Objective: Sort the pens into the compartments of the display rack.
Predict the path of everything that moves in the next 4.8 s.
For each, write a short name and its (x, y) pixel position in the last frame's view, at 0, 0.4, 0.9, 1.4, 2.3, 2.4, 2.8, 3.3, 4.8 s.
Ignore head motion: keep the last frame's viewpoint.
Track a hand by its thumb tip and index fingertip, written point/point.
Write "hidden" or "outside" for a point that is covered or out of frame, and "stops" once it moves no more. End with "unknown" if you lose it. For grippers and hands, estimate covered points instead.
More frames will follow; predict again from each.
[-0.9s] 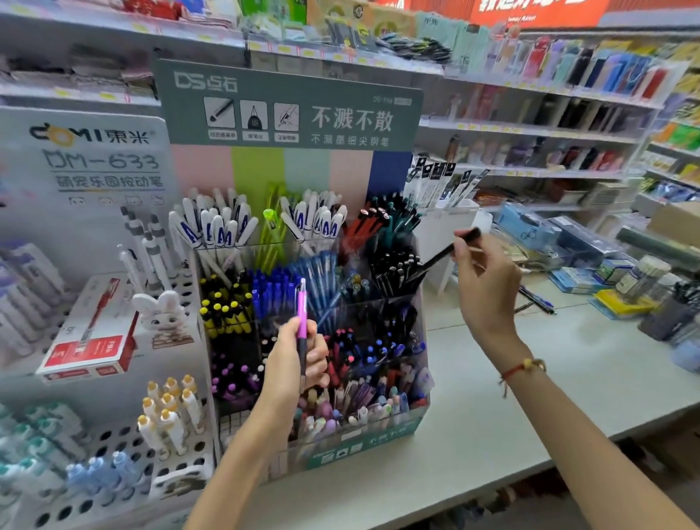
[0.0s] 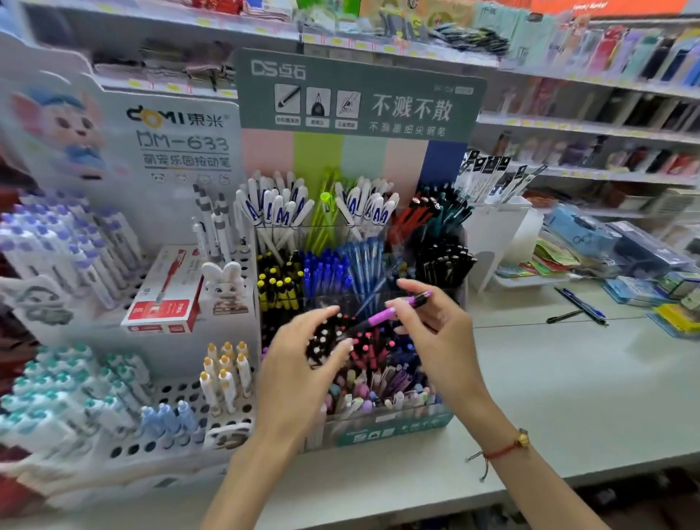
pink and black pen: (383, 317) (329, 305) hidden hidden hidden hidden hidden hidden hidden
slim black pen with silver tip: (564, 317) (564, 317) (564, 317) (564, 317) (558, 312) (551, 313) (553, 334) (555, 354) (267, 345)
blue pen: (585, 305) (585, 305) (585, 305) (585, 305) (576, 296) (575, 295) (597, 328) (574, 358) (340, 248)
teal and black pen: hidden hidden hidden hidden (576, 304) (578, 307) (596, 326) (578, 353) (350, 219)
slim dark grey pen: (580, 306) (580, 306) (580, 306) (580, 306) (567, 299) (566, 297) (600, 329) (570, 347) (349, 222)
left hand: (351, 341)/(340, 303) (276, 415)/(275, 359) (277, 400)/(278, 354) (531, 350)/(534, 340) (551, 316)/(547, 312) (548, 316)/(542, 315) (559, 330)/(566, 327) (572, 331)/(565, 345) (279, 331)/(292, 317)
right hand: (395, 301)/(395, 280) (333, 298)/(339, 280) (301, 339)/(297, 320) (552, 359)/(545, 360) (578, 314)/(586, 311) (583, 310)/(581, 306) (589, 329)/(590, 335) (570, 357)/(568, 366) (326, 239)/(347, 252)

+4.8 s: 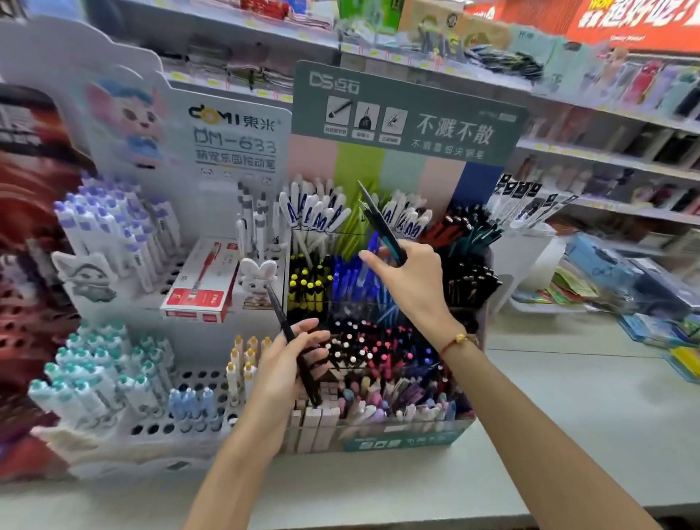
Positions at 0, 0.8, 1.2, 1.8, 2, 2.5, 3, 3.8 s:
slim black pen with silver tip: (293, 344) (304, 341) (332, 317) (374, 280) (374, 277) (402, 301) (430, 283) (563, 289)
teal and black pen: (385, 232) (367, 273) (420, 297) (518, 286) (525, 231) hidden hidden hidden
slim dark grey pen: (381, 234) (352, 271) (397, 303) (397, 317) (398, 311) (421, 297) (447, 280) (560, 281)
left hand: (306, 332)/(320, 320) (305, 317)/(331, 318) (405, 282)/(417, 302) (380, 285)/(407, 294) (381, 280)/(407, 289) (413, 283)/(428, 281) (439, 262)/(455, 263) (460, 285)/(463, 275)
right hand: (359, 249)/(378, 263) (356, 280)/(359, 271) (424, 304)/(426, 345) (525, 288)/(517, 277) (523, 223)/(523, 228) (479, 223)/(468, 211) (494, 280)/(492, 276) (611, 271)/(587, 275)

